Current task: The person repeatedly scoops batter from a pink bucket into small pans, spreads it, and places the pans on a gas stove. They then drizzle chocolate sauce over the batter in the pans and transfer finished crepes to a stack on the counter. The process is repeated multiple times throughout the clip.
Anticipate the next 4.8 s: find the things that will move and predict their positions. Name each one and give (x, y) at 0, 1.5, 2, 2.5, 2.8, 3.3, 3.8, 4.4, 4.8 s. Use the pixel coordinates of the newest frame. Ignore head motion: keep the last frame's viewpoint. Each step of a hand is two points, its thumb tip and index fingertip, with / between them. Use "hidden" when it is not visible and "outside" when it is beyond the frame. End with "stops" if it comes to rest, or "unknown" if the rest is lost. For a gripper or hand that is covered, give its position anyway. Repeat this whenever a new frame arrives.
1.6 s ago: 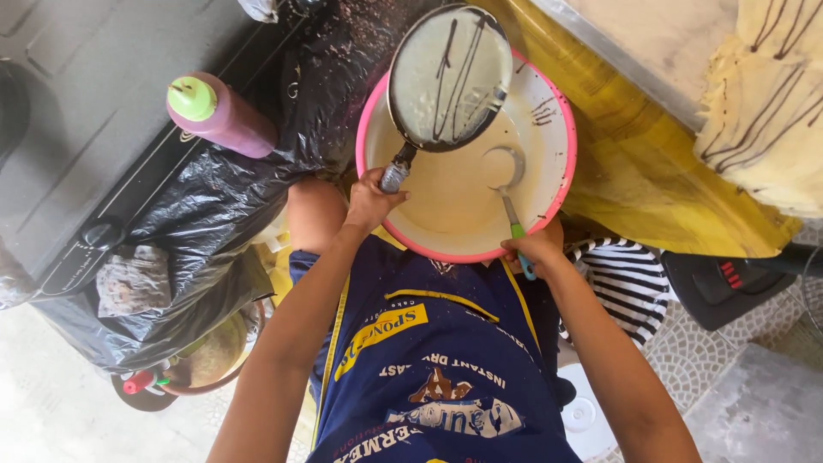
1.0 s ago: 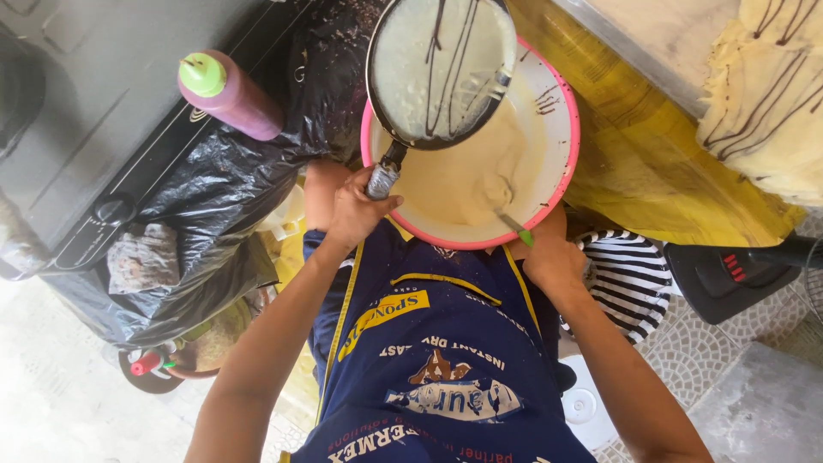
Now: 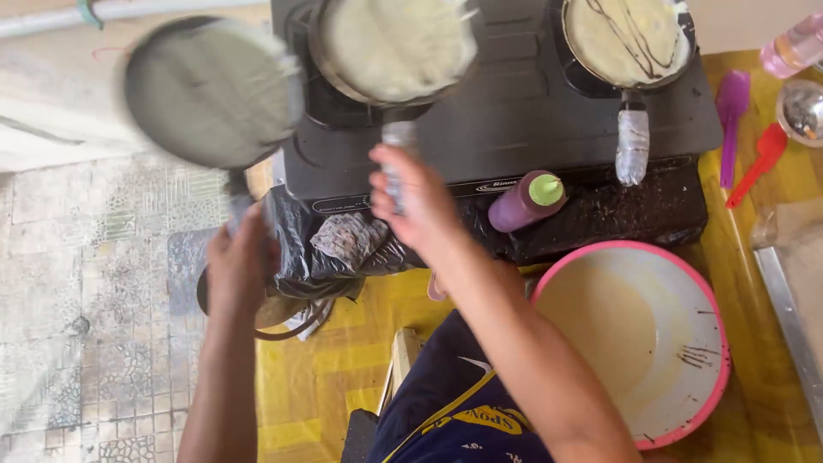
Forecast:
small black frying pan with wrapped handle: (213, 94) hidden hidden hidden hidden hidden hidden hidden (422, 106)
small black frying pan with wrapped handle: (392, 41) outside outside outside outside outside outside (758, 113) (471, 147)
purple squeeze bottle with green cap: (525, 202) (525, 202) (525, 202) (525, 202) (525, 202) (525, 202) (525, 202) (525, 202) (599, 227)
chocolate-striped crepe: (395, 39) hidden outside outside outside outside outside stops
chocolate-striped crepe: (216, 93) hidden hidden hidden hidden hidden hidden hidden (383, 70)
left hand: (258, 207)/(265, 230) (667, 363)/(675, 297) outside outside outside outside outside (645, 293)/(623, 301) (444, 309)/(424, 315)
right hand: (377, 152)/(378, 158) outside outside outside outside outside outside (595, 298)/(642, 245) (570, 231)/(624, 216)

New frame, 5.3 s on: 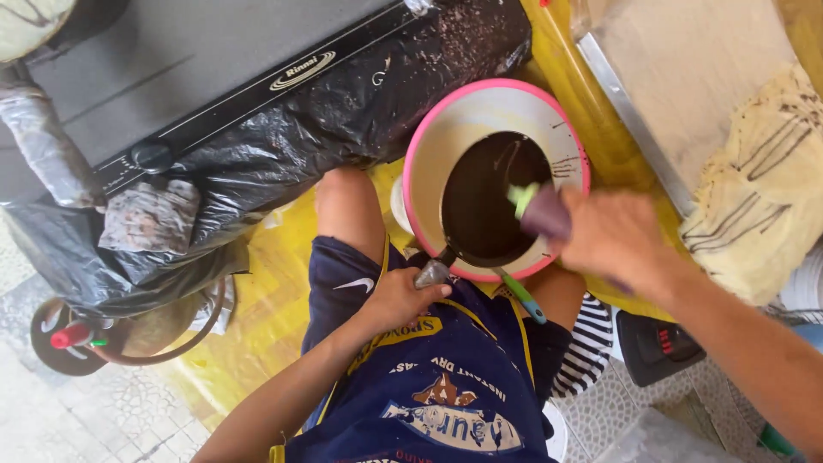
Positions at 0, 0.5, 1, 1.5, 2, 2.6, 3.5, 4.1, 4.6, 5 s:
small black frying pan with wrapped handle: (498, 199) (478, 150) (73, 49) (483, 152) (513, 171) (540, 144) (597, 196) (623, 200) (648, 219) (578, 164)
ladle with green handle: (512, 286) (512, 286) (512, 286) (495, 267) (559, 258) (585, 200) (574, 213) (615, 219) (601, 206) (586, 231)
purple squeeze bottle with green cap: (559, 221) (603, 211) (312, 84) (307, 87) stops
left hand: (447, 286)/(426, 298) (430, 268)/(411, 282) (176, 309)/(191, 320) (404, 275)/(378, 293) (412, 230)/(378, 237) (445, 201)/(426, 222) (503, 226)/(485, 249) (488, 267)/(469, 277) (500, 275)/(481, 288) (449, 233)/(421, 236)
right hand: (544, 257)/(565, 212) (569, 224)/(608, 184) (290, 131)/(343, 53) (503, 293)/(516, 292) (607, 306)/(610, 298) (631, 279)/(645, 247) (622, 293)/(636, 261) (651, 303)/(670, 279) (640, 284)/(661, 263) (612, 296)/(623, 288)

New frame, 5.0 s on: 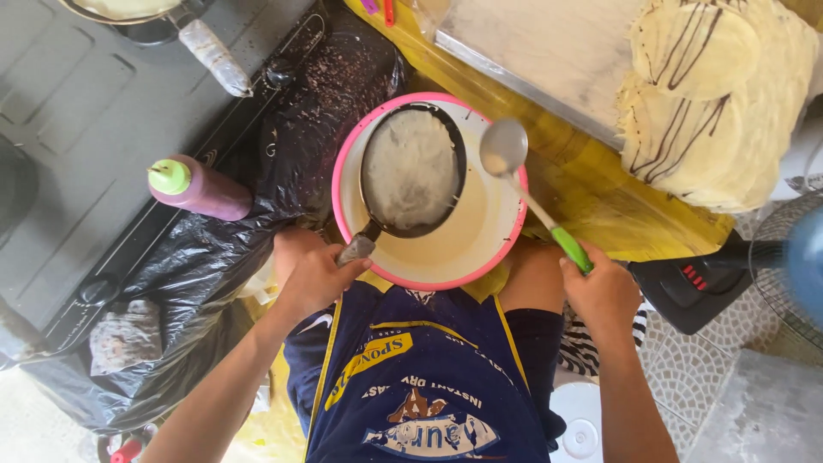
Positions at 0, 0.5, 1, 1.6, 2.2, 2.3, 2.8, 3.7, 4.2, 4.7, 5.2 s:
small black frying pan with wrapped handle: (413, 170) (423, 173) (420, 165) (364, 112) outside outside outside outside outside hidden hidden
small black frying pan with wrapped handle: (125, 9) hidden hidden outside (418, 1) (467, 50) (751, 35) (263, 28) (21, 243) (350, 212) (390, 213)
ladle with green handle: (535, 206) (479, 255) (466, 255) (476, 261) (485, 266) stops
purple squeeze bottle with green cap: (201, 189) (201, 189) (201, 189) (201, 189) (201, 189) (201, 189) (201, 189) (201, 189) (209, 182) (428, 253) (511, 272)
chocolate-striped crepe: hidden hidden hidden outside (440, 32) (473, 76) (553, 69) (696, 56) stops
left hand: (368, 263)/(350, 274) (357, 242)/(330, 251) (351, 231)/(326, 238) (372, 221)/(368, 241) (205, 40)/(225, 61) (204, 43)/(224, 63) (292, 161)/(361, 191) (402, 250)/(395, 233) (192, 370)/(191, 385) (358, 321)/(349, 333) (390, 313)/(375, 325)
right hand: (562, 264)/(576, 251) (505, 279)/(508, 277) (477, 241)/(482, 256) (165, 4)/(178, 50) (510, 135)/(477, 129) (544, 171)/(507, 163) (705, 179)/(756, 143) (392, 235)/(356, 243) (214, 212)/(215, 166) (411, 280)/(431, 230) (481, 282)/(510, 246)

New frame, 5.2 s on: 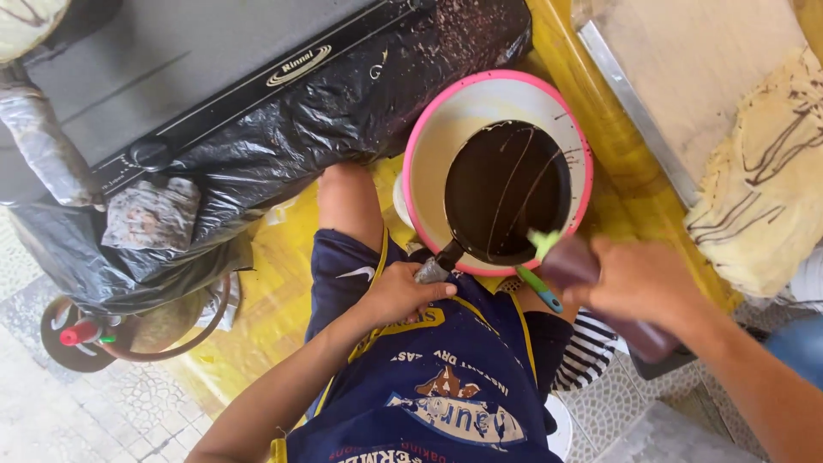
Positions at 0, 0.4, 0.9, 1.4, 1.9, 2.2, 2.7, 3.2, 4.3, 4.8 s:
small black frying pan with wrapped handle: (507, 193) (274, 56) (343, 72) (481, 165) (494, 167) (515, 157) (501, 132) (550, 151) (574, 194) (577, 202)
ladle with green handle: (530, 279) (530, 279) (530, 262) (530, 245) (575, 249) (591, 222) (642, 162) (612, 201) (690, 203) (703, 198)
purple squeeze bottle with green cap: (598, 289) (476, 126) (393, 102) (320, 82) stops
left hand: (454, 288)/(429, 294) (332, 255)/(317, 269) (355, 280)/(336, 287) (418, 251)/(382, 261) (434, 214)/(407, 240) (453, 203)/(435, 226) (440, 218)/(442, 245) (490, 206)/(479, 237) (486, 266)/(466, 285) (482, 271)/(463, 290)
right hand: (562, 288)/(596, 263) (446, 158)/(488, 92) (427, 187)/(432, 169) (565, 276)/(567, 273) (620, 309)/(626, 283) (625, 291)/(636, 262) (667, 255)/(679, 223) (643, 279)/(652, 251) (698, 299)/(708, 268) (710, 297)/(716, 265)

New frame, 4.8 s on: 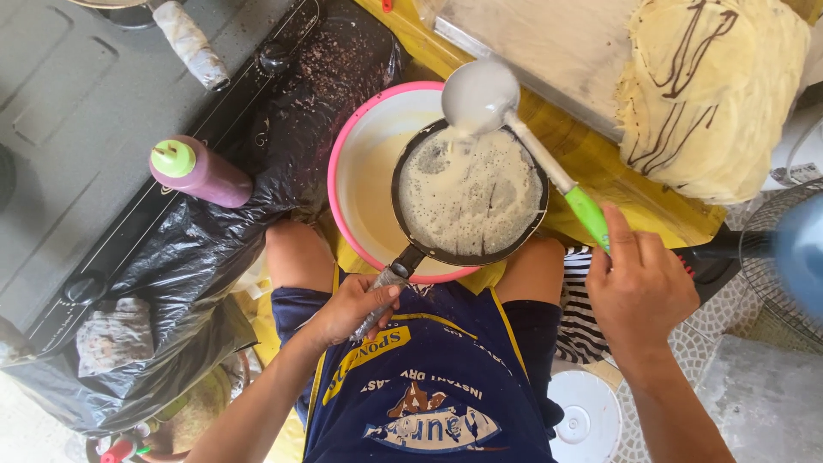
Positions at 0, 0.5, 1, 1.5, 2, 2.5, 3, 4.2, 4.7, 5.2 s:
small black frying pan with wrapped handle: outside outside outside outside outside outside outside (693, 60) (714, 50) outside
small black frying pan with wrapped handle: (469, 190) (431, 170) (439, 159) (451, 169) (379, 205) (290, 223) outside hidden hidden hidden
ladle with green handle: (540, 157) (540, 204) (481, 236) (477, 244) (492, 252) stops
chocolate-striped crepe: outside outside outside outside outside outside outside hidden hidden (696, 55)
left hand: (399, 287)/(394, 310) (381, 273)/(375, 293) (359, 252)/(329, 260) (366, 254)/(340, 259) (396, 261)/(392, 282) (371, 279)/(375, 301) (59, 240)/(104, 248) (255, 294)/(287, 315) (305, 288)/(328, 311) (383, 265)/(396, 269)
right hand: (620, 239)/(608, 208) (621, 286)/(611, 257) (523, 270)/(517, 243) (507, 267)/(510, 251) (502, 233)/(517, 238) outside/(25, 291) outside (698, 177)/(732, 137) (709, 182)/(751, 132) (650, 117)/(682, 88)

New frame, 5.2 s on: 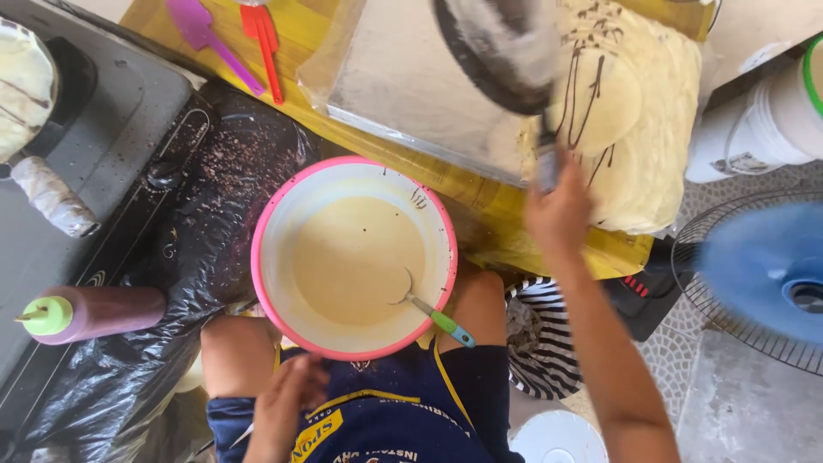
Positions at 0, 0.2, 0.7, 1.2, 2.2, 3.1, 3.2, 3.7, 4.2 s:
small black frying pan with wrapped handle: (502, 45) (256, 119) outside (259, 299) outside (305, 276) (305, 273) (330, 257) (300, 238)
ladle with green handle: (431, 313) (431, 313) (431, 313) (431, 313) (431, 313) (430, 290) (436, 281) (427, 287) (396, 234)
purple squeeze bottle with green cap: (94, 313) (94, 313) (100, 311) (303, 368) (185, 278) (87, 311) stops
left hand: (300, 363)/(319, 360) (337, 351)/(317, 295) outside (244, 438)/(245, 462) outside (274, 402)/(260, 432) (268, 395)/(256, 428) (283, 350)/(276, 376) (257, 341)/(268, 365)
right hand: (532, 176)/(553, 147) (375, 294)/(359, 302) (103, 363)/(110, 268) (296, 415)/(303, 338) (175, 318)/(188, 256) (454, 306)/(458, 304) (464, 303)/(467, 299) (478, 340)/(478, 311) (463, 309)/(446, 282)

